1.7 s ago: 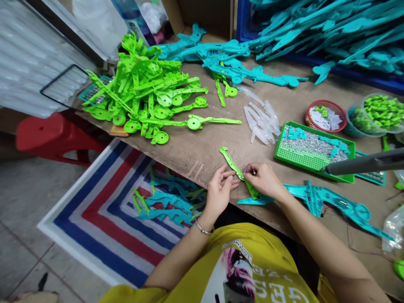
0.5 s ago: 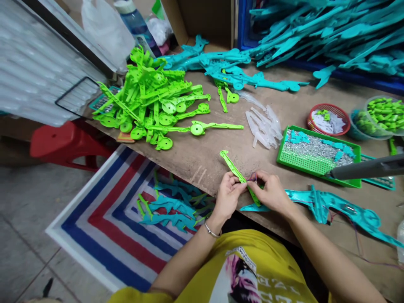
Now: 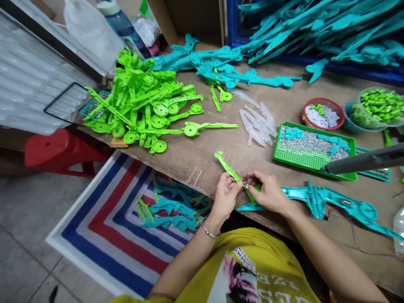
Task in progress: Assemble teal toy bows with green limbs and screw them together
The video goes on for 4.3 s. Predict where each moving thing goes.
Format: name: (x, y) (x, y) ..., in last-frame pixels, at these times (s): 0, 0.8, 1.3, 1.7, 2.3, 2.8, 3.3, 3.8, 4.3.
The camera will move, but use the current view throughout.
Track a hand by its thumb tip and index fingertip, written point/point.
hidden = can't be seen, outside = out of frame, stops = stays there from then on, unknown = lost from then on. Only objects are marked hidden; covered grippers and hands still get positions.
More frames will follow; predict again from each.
left hand: (246, 182)/(237, 175) (245, 183)/(238, 177) (244, 183)/(235, 171) (235, 177)/(229, 167) (237, 175)/(230, 168) stops
right hand: (248, 186)/(244, 181) (249, 192)/(241, 184) (237, 174)/(226, 174) (237, 171)/(232, 173) (235, 172)/(230, 175) (233, 169)/(229, 172) (233, 174)/(223, 173) (231, 167)/(225, 170) (229, 166)/(224, 163)

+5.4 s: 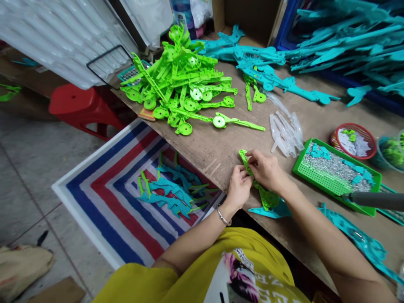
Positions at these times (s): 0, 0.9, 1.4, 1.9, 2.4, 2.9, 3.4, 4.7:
left hand: (256, 177)/(248, 170) (259, 176)/(249, 170) (263, 181)/(250, 167) (265, 184)/(249, 165) (266, 186)/(241, 158) (266, 187)/(240, 157) (267, 187)/(240, 156) (266, 187)/(245, 157)
right hand: (251, 164)/(244, 158) (268, 173)/(259, 166) (263, 194)/(260, 188) (269, 195)/(266, 197) (272, 195)/(270, 196) (272, 195)/(271, 197) (276, 200)/(271, 201) (280, 201)/(278, 205)

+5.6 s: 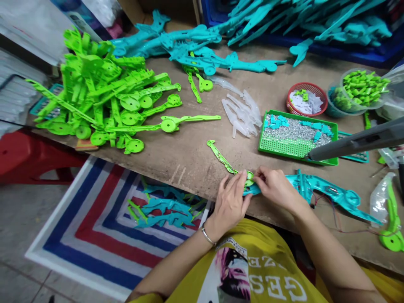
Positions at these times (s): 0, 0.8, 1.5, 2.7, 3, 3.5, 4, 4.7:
translucent white blade insert: (232, 118) (232, 118) (232, 118) (232, 118) (232, 118) (232, 118) (232, 118) (209, 132)
left hand: (250, 193)/(248, 172) (255, 193)/(260, 178) (255, 193)/(261, 178) (254, 193)/(261, 178) (256, 197)/(260, 179) (211, 153)/(215, 147) (229, 123)/(229, 117) (208, 129)/(210, 123)
right hand: (255, 177)/(255, 181) (269, 179)/(261, 181) (272, 179)/(266, 182) (285, 180)/(279, 181) (287, 184)/(280, 181) (245, 134)/(241, 130) (243, 137)/(241, 140) (246, 142)/(243, 142)

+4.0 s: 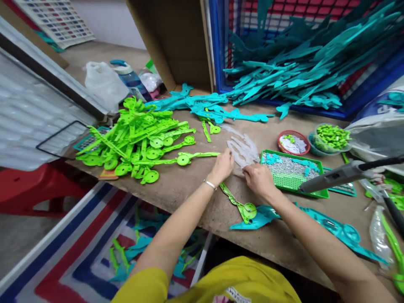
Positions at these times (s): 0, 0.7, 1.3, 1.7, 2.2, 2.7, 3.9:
translucent white blade insert: (236, 155) (217, 167) (208, 194) (205, 190) (201, 185) (219, 200) (228, 199)
left hand: (234, 159)/(234, 155) (219, 164)/(219, 160) (227, 196)/(224, 197) unknown
right hand: (245, 171)/(244, 174) (248, 175)/(245, 175) (229, 192)/(229, 195) (241, 192)/(238, 185) (238, 199)/(236, 194) (243, 215)/(237, 208) (244, 204)/(240, 199)

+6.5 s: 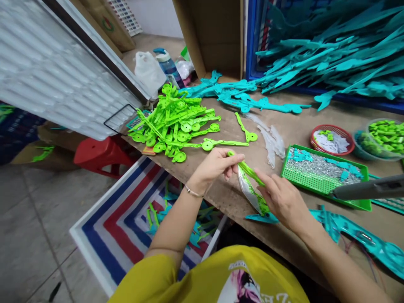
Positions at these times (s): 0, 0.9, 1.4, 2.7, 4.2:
green bow limb cover half: (250, 172) (242, 174) (251, 188) (258, 184) (269, 190)
translucent white blade insert: (247, 190) (247, 190) (247, 190) (251, 182) (262, 188)
left hand: (248, 157)/(238, 167) (239, 163)/(237, 156) (240, 164)/(237, 156) (269, 196)/(263, 191) (277, 193)/(269, 194)
right hand: (260, 188)/(251, 171) (248, 191)/(246, 183) (242, 178)/(244, 167) (267, 198)/(263, 194) (284, 212)/(280, 212)

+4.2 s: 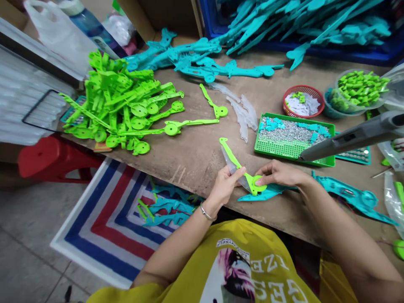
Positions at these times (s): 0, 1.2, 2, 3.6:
grey electric screwdriver: (347, 140) (333, 125) (318, 127) (326, 174)
left hand: (247, 168)/(242, 170) (255, 207)/(262, 200) (241, 197)/(233, 181) (258, 197)/(260, 180)
right hand: (256, 186)/(254, 186) (289, 126)/(295, 120) (282, 130)/(288, 128) (270, 172)/(274, 164)

